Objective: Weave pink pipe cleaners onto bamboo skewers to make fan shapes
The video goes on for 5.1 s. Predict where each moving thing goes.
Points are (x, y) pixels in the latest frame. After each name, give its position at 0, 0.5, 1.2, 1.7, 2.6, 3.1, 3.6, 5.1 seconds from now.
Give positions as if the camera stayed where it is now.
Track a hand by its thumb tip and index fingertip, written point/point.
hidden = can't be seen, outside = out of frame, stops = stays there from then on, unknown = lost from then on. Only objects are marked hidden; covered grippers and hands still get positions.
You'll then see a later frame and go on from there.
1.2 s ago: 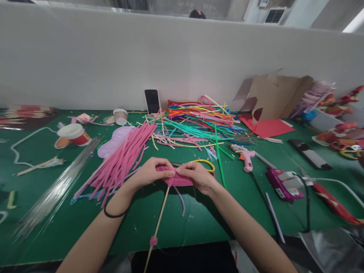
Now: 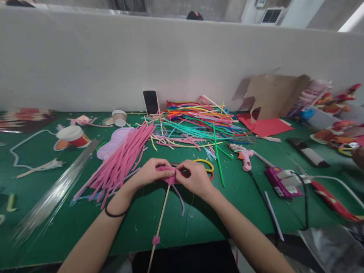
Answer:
pink pipe cleaner fan on bamboo skewer: (170, 179) (170, 177) (172, 177) (173, 174) (174, 169) (173, 172) (163, 156) (180, 153)
left hand: (175, 173)/(173, 173) (174, 170)/(172, 172) (175, 171)/(173, 172) (172, 161)/(166, 172) (170, 161)/(167, 167) (172, 166)/(171, 169) (159, 153)/(159, 155) (136, 146)/(136, 146)
right hand: (177, 173)/(175, 173) (179, 170)/(175, 170) (176, 168)/(177, 172) (177, 165)/(179, 169) (180, 162)/(180, 164) (176, 165)/(175, 168) (180, 162)/(181, 156) (199, 155)/(198, 154)

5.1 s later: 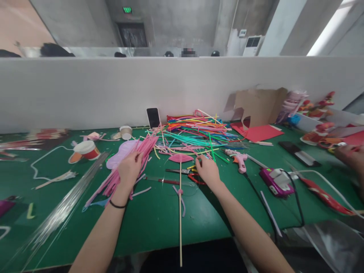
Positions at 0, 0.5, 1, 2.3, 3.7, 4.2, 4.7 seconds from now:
pink pipe cleaner fan on bamboo skewer: (181, 159) (181, 161) (181, 162) (181, 157) (168, 170) (171, 167) (172, 165)
single pink pipe cleaner: hidden hidden hidden (210, 158) (219, 153) (224, 150) (217, 152)
left hand: (142, 154)/(141, 155) (163, 162)/(164, 160) (175, 166)/(177, 158) (181, 170)/(176, 178) (151, 191)/(153, 183) (161, 173)/(161, 171) (164, 172)/(165, 170)
right hand: (197, 160)/(197, 160) (181, 166)/(182, 158) (200, 154)/(196, 155) (219, 149)/(211, 152) (226, 151)/(214, 154) (236, 146)/(219, 148) (218, 149)/(210, 149)

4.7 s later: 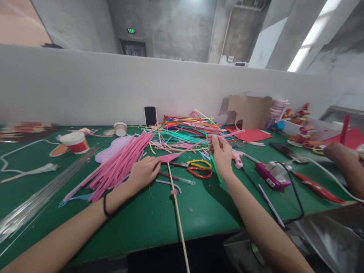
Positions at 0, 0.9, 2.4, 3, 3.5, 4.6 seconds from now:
single pink pipe cleaner: (215, 139) (203, 147) (184, 145) (171, 140) (174, 140) (180, 147)
left hand: (160, 164)/(161, 164) (159, 166)/(158, 167) (162, 161)/(161, 158) (166, 150)/(164, 156) (168, 155)/(168, 155) (163, 159)/(165, 159)
right hand: (216, 134)/(208, 137) (197, 146)/(197, 153) (178, 155)/(178, 154) (174, 153)/(172, 153) (171, 154)/(170, 156) (173, 159)/(170, 159)

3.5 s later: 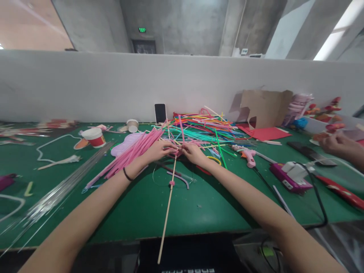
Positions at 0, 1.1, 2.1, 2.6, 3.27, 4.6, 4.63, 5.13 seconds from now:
pink pipe cleaner fan on bamboo skewer: (176, 153) (176, 153) (176, 156) (177, 155) (177, 157) (178, 137) (178, 137) (179, 147)
single pink pipe cleaner: (183, 136) (189, 143) (177, 138) (175, 137) (173, 142) (153, 137) (153, 137) (155, 144)
left hand: (177, 151)/(177, 151) (171, 155)/(173, 155) (177, 152)/(178, 155) (178, 153)/(178, 155) (178, 150)/(178, 149) (167, 141)/(164, 143) (167, 142)/(164, 143) (170, 145)/(166, 146)
right hand: (180, 150)/(179, 153) (181, 155)/(179, 156) (179, 152)/(179, 154) (180, 151)/(179, 149) (177, 150)/(178, 153) (192, 137)/(190, 140) (191, 138)/(190, 140) (182, 152)/(183, 150)

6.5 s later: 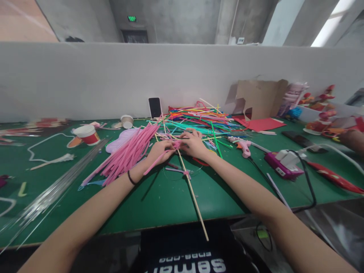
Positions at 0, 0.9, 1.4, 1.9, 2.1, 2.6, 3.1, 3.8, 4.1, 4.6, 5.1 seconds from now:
pink pipe cleaner fan on bamboo skewer: (177, 145) (176, 147) (175, 135) (169, 115) (170, 116) (167, 116) (167, 117) (170, 118) (164, 109) (152, 111) (158, 136)
single pink pipe cleaner: (159, 159) (155, 168) (148, 152) hidden hidden hidden hidden hidden hidden (162, 147) (186, 154)
left hand: (177, 151)/(176, 153) (180, 152)/(178, 143) (172, 138)/(172, 132) (173, 126)/(177, 119) (173, 126)/(177, 121) (170, 126)/(171, 122) (171, 126)/(171, 123) (173, 125)/(174, 124) (167, 114)/(167, 114) (157, 111)/(154, 112) (164, 135)/(161, 133)
right hand: (180, 147)/(179, 146) (178, 150)/(176, 144) (178, 139)/(176, 130) (184, 105)/(178, 105) (184, 103)/(179, 110) (183, 112)/(180, 111) (182, 116)/(182, 110) (179, 123)/(180, 114) (180, 117)/(186, 108) (170, 121)/(169, 114) (169, 132)/(169, 134)

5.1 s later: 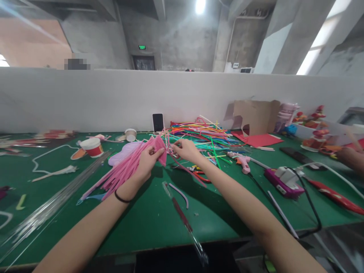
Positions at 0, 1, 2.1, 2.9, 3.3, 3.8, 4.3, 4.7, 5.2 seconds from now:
pink pipe cleaner fan on bamboo skewer: (160, 151) (163, 149) (171, 152) (172, 152) (171, 153) (173, 152) (177, 153) stops
single pink pipe cleaner: (187, 169) (188, 168) (193, 169) (198, 170) (198, 171) (201, 170) (206, 165) stops
right hand: (171, 147)/(171, 148) (170, 146)/(166, 146) (171, 143)/(168, 138) (169, 145)/(166, 142) (169, 148)/(163, 146) (172, 147)/(166, 147) (176, 148)/(170, 148) stops

